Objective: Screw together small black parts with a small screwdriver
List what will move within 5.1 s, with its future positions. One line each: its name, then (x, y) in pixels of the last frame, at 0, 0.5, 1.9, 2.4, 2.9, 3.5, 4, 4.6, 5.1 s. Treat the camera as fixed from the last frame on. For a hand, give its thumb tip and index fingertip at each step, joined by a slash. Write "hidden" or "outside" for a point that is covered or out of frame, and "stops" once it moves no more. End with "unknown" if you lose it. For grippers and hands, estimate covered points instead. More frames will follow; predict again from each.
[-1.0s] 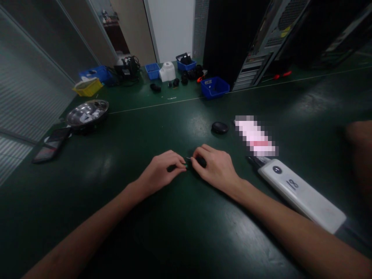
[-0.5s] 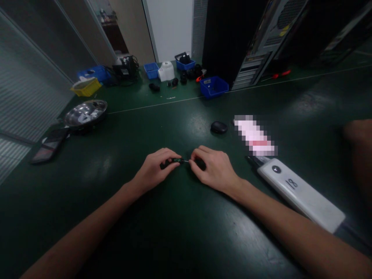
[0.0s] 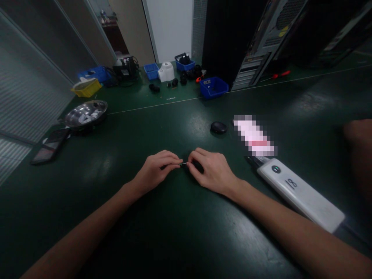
small black part with green circuit board: hidden hidden hidden hidden hidden hidden (86, 141) (179, 164) (178, 162)
right hand: (189, 164)/(190, 164) (188, 163)/(190, 164) (194, 159)/(196, 160) (194, 159)/(196, 160) (193, 159)/(196, 160) (193, 159)/(196, 160) (193, 159)/(195, 160) stops

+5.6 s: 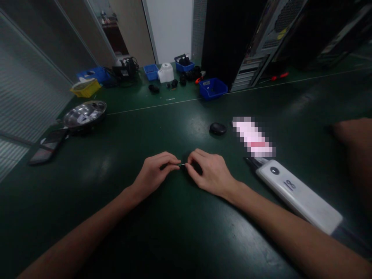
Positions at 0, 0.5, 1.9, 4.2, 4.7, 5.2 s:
small screwdriver: (194, 166) (192, 166) (197, 162) stops
left hand: (178, 167)/(182, 164) (178, 168)/(184, 164) (178, 168)/(188, 162) (74, 143)/(74, 142) unknown
right hand: (188, 165)/(190, 165) (186, 166)/(188, 167) (193, 161)/(195, 163) stops

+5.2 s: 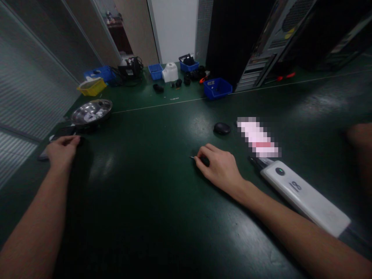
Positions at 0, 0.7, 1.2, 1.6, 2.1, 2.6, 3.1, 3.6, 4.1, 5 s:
small black part with green circuit board: hidden (176, 158) (185, 166) (183, 160) (183, 161) (184, 163) (186, 165) (187, 164) (187, 165) (185, 162)
left hand: (81, 140)/(77, 137) (174, 158)/(175, 156) (191, 173)/(192, 167) (186, 163)/(189, 158) (185, 164)/(189, 159) (186, 167)/(191, 163) (187, 167)/(192, 165) (188, 168)/(193, 163) (187, 166)/(193, 164) (183, 160)/(189, 157)
right hand: (198, 158)/(200, 160) (197, 159)/(199, 160) (198, 153)/(200, 157) (197, 157)/(200, 161) (197, 158)/(199, 162) (194, 161)/(197, 164) stops

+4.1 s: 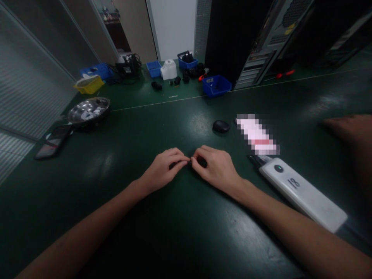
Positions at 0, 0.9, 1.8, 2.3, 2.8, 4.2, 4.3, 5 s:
small screwdriver: (199, 160) (199, 162) (194, 176) (198, 209) hidden (194, 175) (195, 175) (199, 177)
small black part with green circuit board: (186, 163) (184, 160) (182, 162) (181, 163) (182, 163) (85, 136) (86, 136) hidden
left hand: (186, 164)/(192, 162) (182, 158)/(188, 155) (185, 169)/(183, 165) (182, 169)/(188, 159) (180, 168)/(189, 161) (88, 137)/(87, 133) (88, 137)/(88, 133) (88, 137)/(86, 136)
right hand: (194, 159)/(197, 162) (193, 160)/(195, 162) (190, 178)/(189, 163) (189, 204)/(201, 210) unknown

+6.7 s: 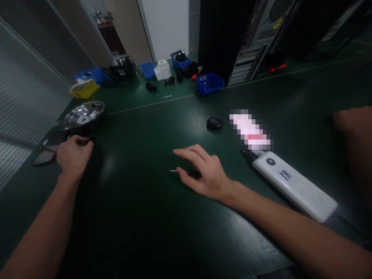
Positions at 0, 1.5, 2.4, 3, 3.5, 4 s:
small screwdriver: (189, 172) (194, 157) (194, 159) (192, 161) (190, 162) (188, 160)
small black part with green circuit board: (89, 140) (176, 157) (176, 161) stops
left hand: (94, 142)/(89, 141) (174, 163)/(177, 163) (173, 164)/(176, 164) (173, 165)/(176, 164) (174, 167)/(177, 165) (171, 164)/(172, 161)
right hand: (181, 171)/(176, 151) (192, 155)/(190, 153) (189, 156)/(192, 160) (186, 159)/(190, 161) (184, 160)/(187, 162) (182, 160)/(179, 158)

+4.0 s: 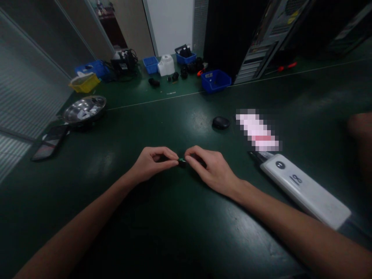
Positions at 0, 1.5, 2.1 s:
left hand: (176, 165)/(177, 161) (177, 163)/(180, 156) (179, 164)/(185, 157)

